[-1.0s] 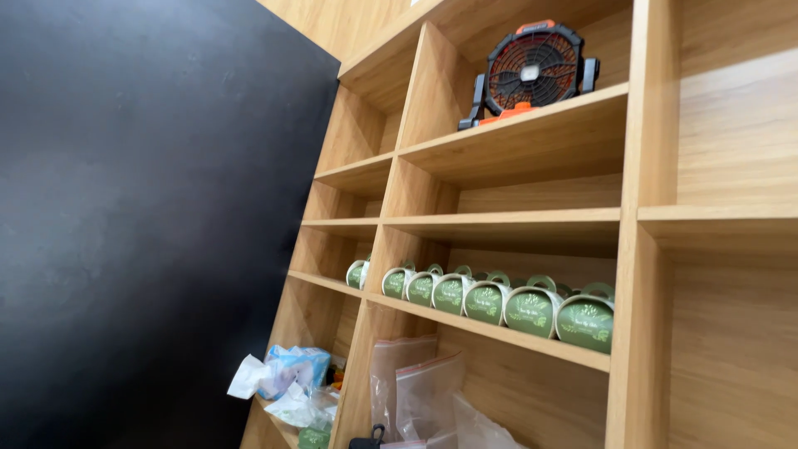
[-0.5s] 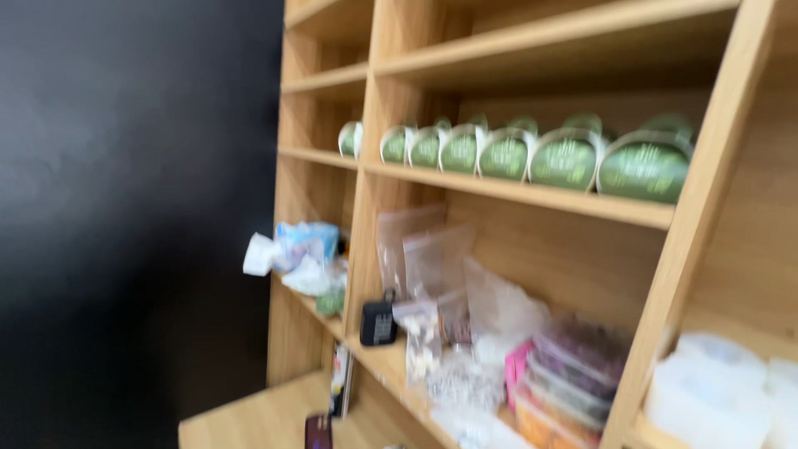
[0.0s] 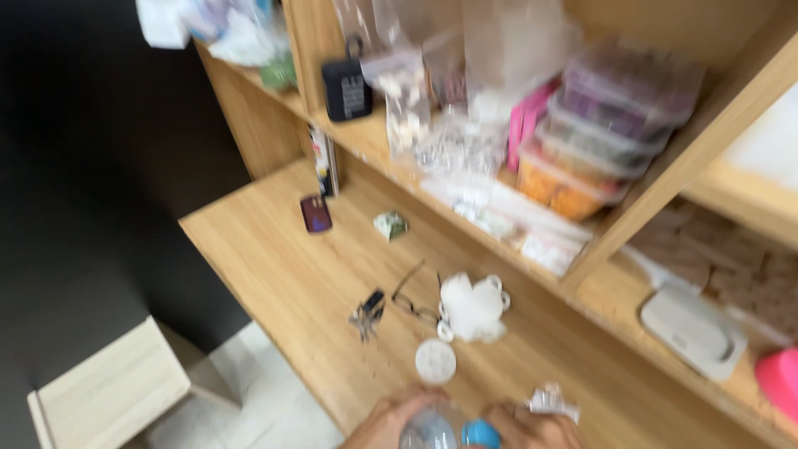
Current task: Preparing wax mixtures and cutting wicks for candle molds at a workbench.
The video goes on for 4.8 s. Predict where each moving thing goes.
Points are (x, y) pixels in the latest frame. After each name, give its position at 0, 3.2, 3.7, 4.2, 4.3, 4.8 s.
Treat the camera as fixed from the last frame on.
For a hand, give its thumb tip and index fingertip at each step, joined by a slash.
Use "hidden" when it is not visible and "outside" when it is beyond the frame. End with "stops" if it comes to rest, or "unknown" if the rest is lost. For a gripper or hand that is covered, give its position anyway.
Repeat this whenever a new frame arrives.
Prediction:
left hand: (431, 434)/(443, 399) outside outside outside outside outside

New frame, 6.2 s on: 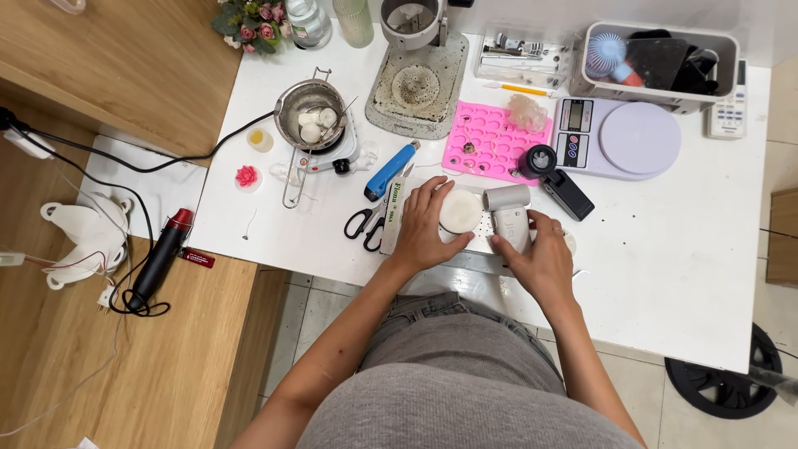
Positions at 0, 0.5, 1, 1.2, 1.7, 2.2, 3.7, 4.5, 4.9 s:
small gold spoon: (343, 115) (343, 115) (343, 115) (343, 115) (343, 115) (343, 115) (282, 128) stops
left hand: (474, 240)/(449, 184) (478, 239)/(447, 183) (473, 237)/(445, 186) (472, 236)/(445, 186) (471, 238)/(444, 187) (471, 238)/(442, 187) (262, 110)/(259, 116) stops
right hand: (492, 241)/(531, 215) (495, 248)/(516, 220) (500, 247)/(515, 213) stops

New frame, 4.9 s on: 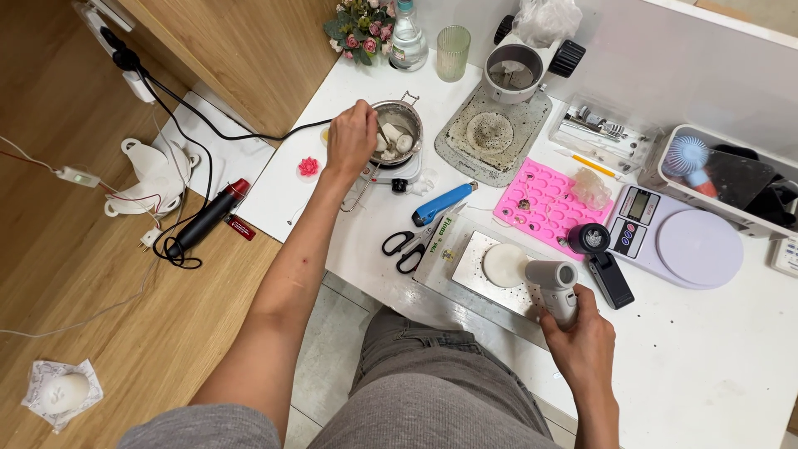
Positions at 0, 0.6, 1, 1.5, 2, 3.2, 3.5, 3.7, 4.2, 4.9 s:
gray handheld blower: (555, 286) (550, 287) (551, 286) (540, 284) (544, 285) (543, 288) stops
small gold spoon: (383, 135) (383, 113) (379, 117) (371, 119) (380, 114) (390, 118) (399, 115) (397, 118) (386, 106) (379, 116)
left hand: (372, 112)/(368, 118) (372, 94)/(367, 100) (362, 94)/(359, 100) (360, 101)/(362, 105) (374, 91)/(377, 94) (395, 95)/(399, 95) (405, 101)/(407, 100) (402, 99)/(402, 99) (389, 88)/(388, 89) (361, 83)/(363, 94)
right hand: (544, 316)/(569, 289) (540, 317)/(565, 290) (541, 317)/(566, 288) (533, 317)/(556, 285) (535, 315)/(559, 286) (535, 318)/(558, 289) stops

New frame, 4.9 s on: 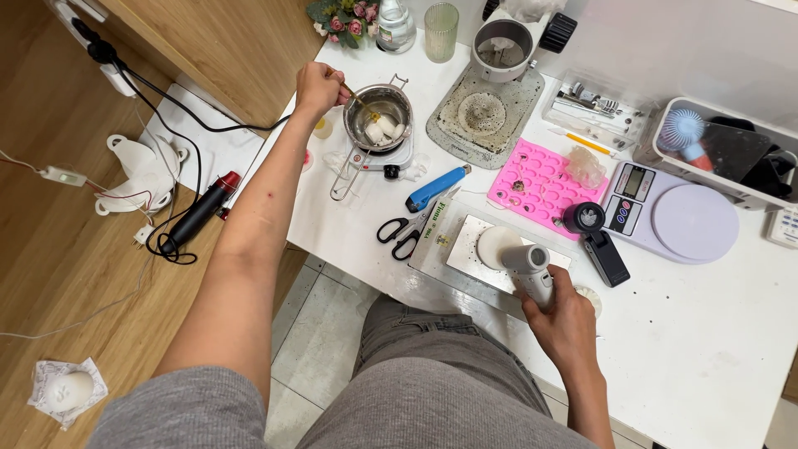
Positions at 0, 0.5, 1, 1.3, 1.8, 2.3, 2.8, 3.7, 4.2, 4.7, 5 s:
small gold spoon: (362, 105) (372, 104) (374, 113) (375, 113) (372, 107) (372, 116) (370, 125) (373, 125) (365, 111) (372, 117) (365, 110)
left hand: (341, 72)/(344, 83) (351, 70)/(353, 82) (358, 75)/(357, 83) (365, 80)/(364, 87) (362, 80)/(363, 86) (367, 87)/(367, 92) (369, 96)/(367, 102) (354, 93)/(358, 100) (356, 85)/(357, 91) (367, 90)/(367, 95) (350, 88)/(353, 91)

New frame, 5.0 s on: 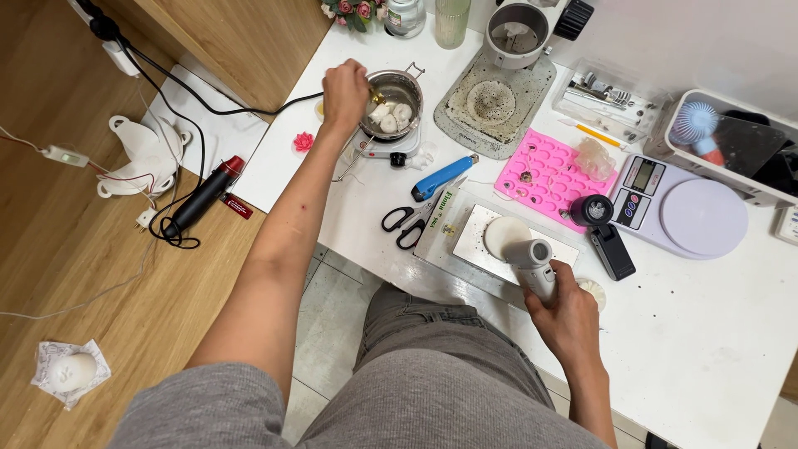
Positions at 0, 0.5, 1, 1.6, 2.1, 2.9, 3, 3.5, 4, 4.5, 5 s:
gray handheld blower: (532, 264) (532, 263) (535, 264) (532, 266) (536, 264) (537, 261) (536, 261) (540, 262) (538, 261) (539, 261) (553, 264)
small gold spoon: (374, 94) (391, 95) (398, 91) (380, 102) (377, 87) (385, 97) (385, 100) (374, 110) (374, 104) (381, 89) (374, 104)
left hand: (360, 70)/(362, 73) (371, 65)/(377, 73) (400, 76)/(401, 78) (378, 75)/(379, 77) (371, 67)/(370, 69) (383, 75)/(380, 80) (381, 77)/(378, 83) (355, 80)/(358, 95) (353, 68)/(356, 81) (366, 74)/(367, 78) (361, 104)/(359, 104)
right hand: (528, 297)/(549, 265) (530, 296)/(548, 265) (532, 296)/(551, 265) (532, 297)/(551, 266) (535, 296)/(551, 264) (535, 292)/(555, 260) (535, 292)/(554, 261) (537, 295)/(555, 262) (536, 293)/(555, 260) (537, 295)/(557, 262) (549, 296)/(569, 264)

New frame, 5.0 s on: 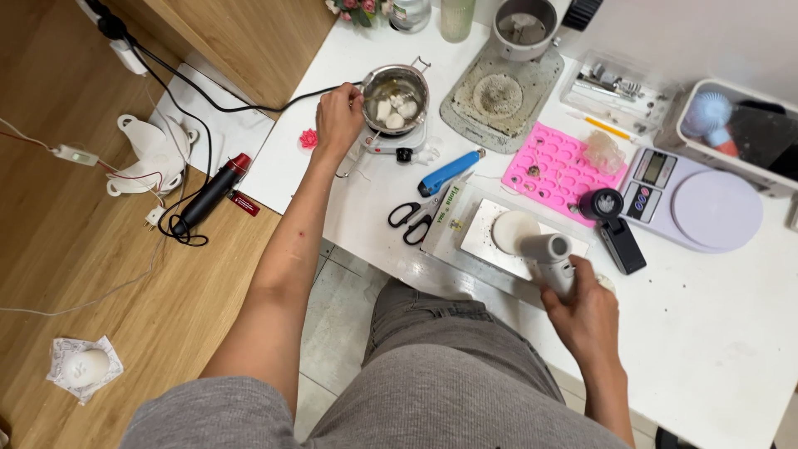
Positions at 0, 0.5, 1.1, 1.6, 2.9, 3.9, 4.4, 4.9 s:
gray handheld blower: (551, 259) (571, 268) (569, 263) stops
small gold spoon: (372, 97) (391, 110) stops
left hand: (359, 97)/(357, 97) (512, 250)/(515, 194) (538, 268)/(523, 199) (532, 266)/(519, 209) (522, 271)/(527, 213) (525, 269)/(529, 218) (526, 267)/(522, 214) (522, 218)/(527, 213)
right hand: (546, 291)/(568, 260) (561, 298)/(589, 273) (551, 287)/(578, 267) stops

